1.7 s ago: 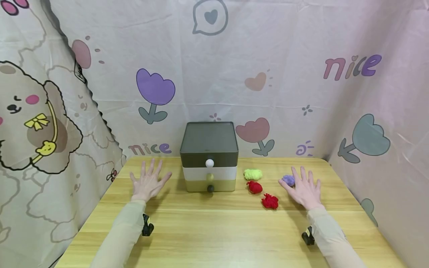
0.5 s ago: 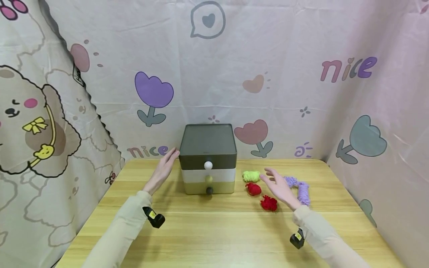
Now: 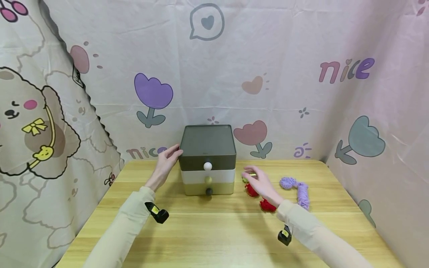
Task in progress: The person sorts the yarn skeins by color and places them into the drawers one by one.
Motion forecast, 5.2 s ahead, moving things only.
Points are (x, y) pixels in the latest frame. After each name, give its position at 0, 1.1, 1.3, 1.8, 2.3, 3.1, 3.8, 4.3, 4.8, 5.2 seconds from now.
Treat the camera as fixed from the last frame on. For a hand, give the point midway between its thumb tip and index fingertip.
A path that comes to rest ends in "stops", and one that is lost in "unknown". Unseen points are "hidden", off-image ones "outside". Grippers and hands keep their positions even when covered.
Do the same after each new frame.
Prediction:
dark green drawer with white knob: (208, 163) (208, 163) (208, 163) (208, 163) (208, 163) (208, 163) (208, 167) (207, 171) (206, 174) (207, 176)
right hand: (239, 172) (209, 168) (207, 168) (204, 168) (203, 168) (202, 168) (203, 176) (202, 183) (202, 188) (202, 192)

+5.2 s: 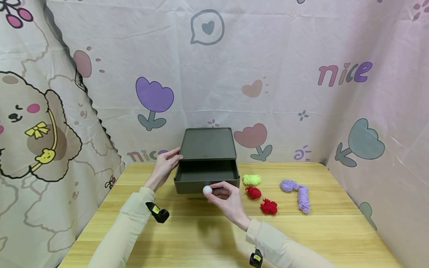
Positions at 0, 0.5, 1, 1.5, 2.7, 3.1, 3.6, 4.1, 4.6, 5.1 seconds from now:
right hand: (202, 194) (202, 195) (204, 194) (214, 194) (268, 192) (271, 200) (267, 207) stops

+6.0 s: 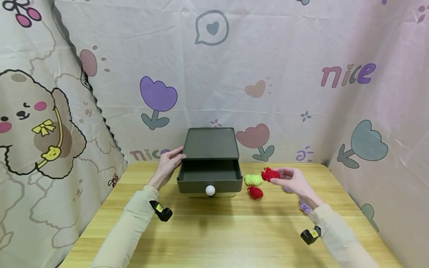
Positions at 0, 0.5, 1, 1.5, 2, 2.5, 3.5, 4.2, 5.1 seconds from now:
red yarn skein: (270, 175) (253, 160) (232, 156) (213, 161) (204, 164) (200, 176) stops
right hand: (269, 177) (252, 162) (230, 158) (210, 162) (201, 165) (202, 160) (227, 153) (244, 159) (253, 184)

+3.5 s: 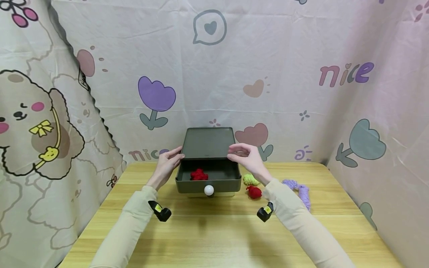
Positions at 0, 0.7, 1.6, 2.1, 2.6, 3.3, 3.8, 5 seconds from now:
red yarn skein: (254, 192) (254, 192) (254, 192) (252, 193) (251, 193) (252, 192) (253, 185) (254, 167)
right hand: (225, 152) (243, 159) (252, 183) (252, 189) (249, 193) (251, 192) (252, 185) (253, 166)

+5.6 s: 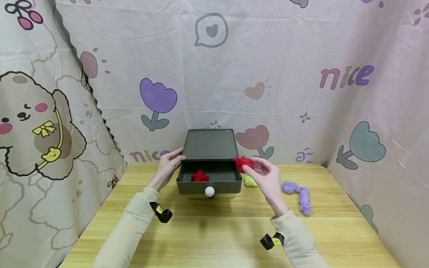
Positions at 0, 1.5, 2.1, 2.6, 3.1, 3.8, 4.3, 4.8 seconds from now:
red yarn skein: (244, 165) (222, 171) stops
right hand: (244, 164) (228, 166) (229, 178) (220, 191) (210, 195) (205, 195) (205, 195) (204, 189)

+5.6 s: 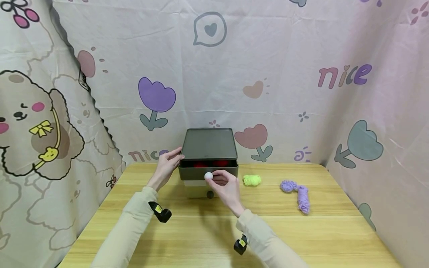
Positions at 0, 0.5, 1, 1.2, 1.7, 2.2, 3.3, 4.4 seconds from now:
right hand: (203, 179) (205, 176) (204, 173) (204, 172) (204, 171) (205, 174) (204, 186) (204, 189)

